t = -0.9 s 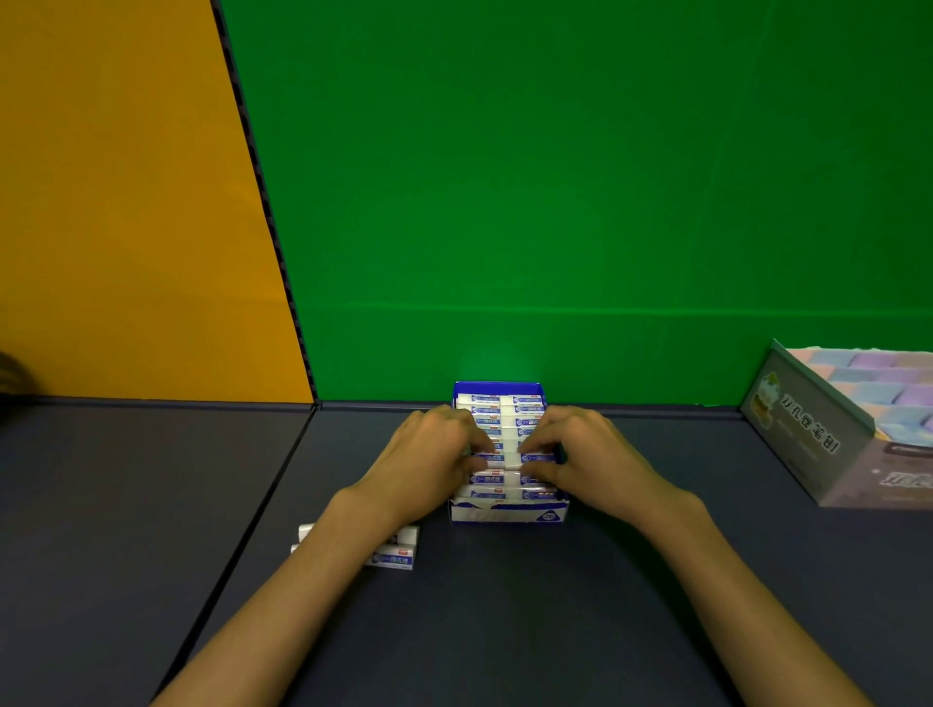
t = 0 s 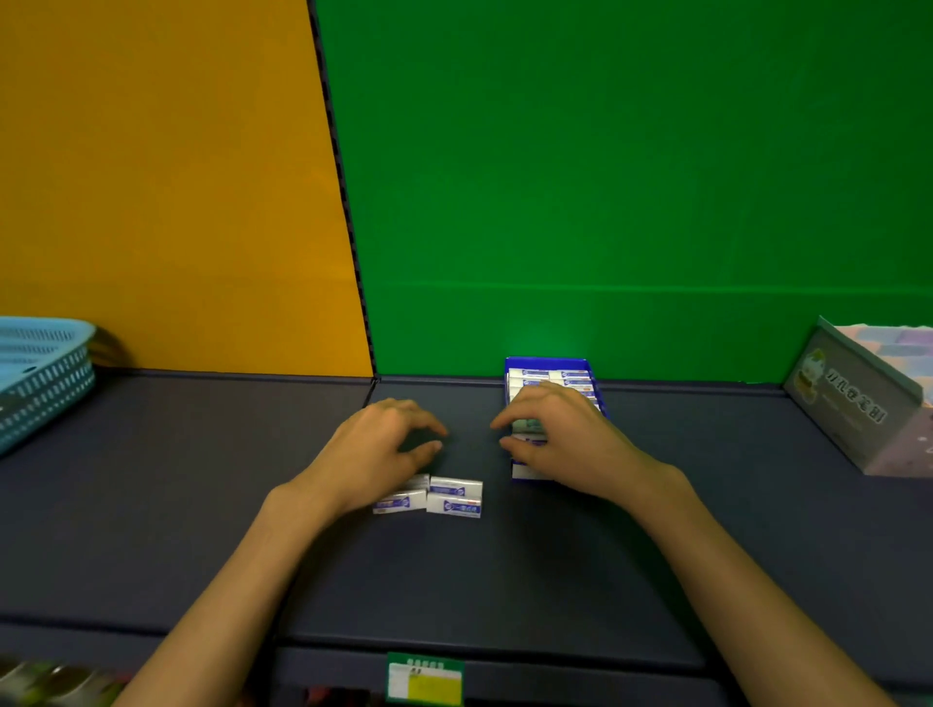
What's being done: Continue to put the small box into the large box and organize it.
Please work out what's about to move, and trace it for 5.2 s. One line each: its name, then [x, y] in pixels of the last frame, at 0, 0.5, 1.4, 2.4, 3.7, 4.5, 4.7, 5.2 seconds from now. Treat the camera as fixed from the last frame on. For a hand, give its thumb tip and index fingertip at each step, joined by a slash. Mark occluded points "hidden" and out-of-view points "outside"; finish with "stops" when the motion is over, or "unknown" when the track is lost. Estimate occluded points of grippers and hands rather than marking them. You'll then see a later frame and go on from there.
small white and blue box: [413, 483] [388, 493] [388, 460] [392, 444] [541, 440] [542, 442] [545, 438] hidden
small white and blue box: [456, 488] [451, 488] [452, 472] [450, 452] [582, 440] [581, 443] [575, 439] hidden
left hand: [439, 440]/[448, 426] [393, 482]/[402, 480] [402, 460]/[404, 449] [410, 446]/[411, 428] [540, 447]/[542, 413] [537, 453]/[536, 427] [542, 430]/[535, 408] [428, 507]/[435, 460]
right hand: [504, 437]/[494, 426] [453, 476]/[439, 476] [452, 452]/[430, 453] [445, 453]/[435, 433] [585, 446]/[572, 424] [582, 451]/[568, 423] [572, 436]/[563, 420] [466, 476]/[457, 454]

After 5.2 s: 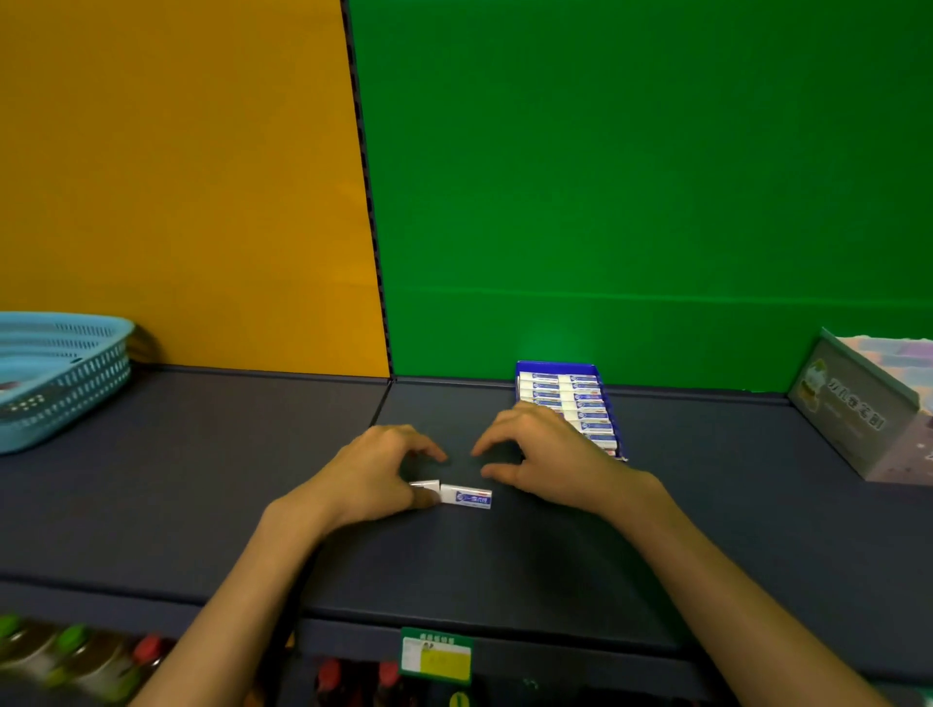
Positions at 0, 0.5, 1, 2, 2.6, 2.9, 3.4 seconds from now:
small white and blue box: [424, 488] [408, 494] [391, 463] [468, 417] [550, 439] [553, 441] [558, 444]
small white and blue box: [466, 497] [466, 495] [467, 488] [543, 425] [587, 447] stops
left hand: [442, 495]/[448, 453] [416, 503]/[426, 478] [410, 470]/[395, 451] [473, 423]/[474, 407] [551, 433]/[546, 417] [553, 444]/[548, 423] [557, 444]/[551, 419]
right hand: [478, 466]/[470, 446] [460, 512]/[453, 481] [461, 497]/[454, 478] [540, 435]/[539, 424] [597, 453]/[591, 440] stops

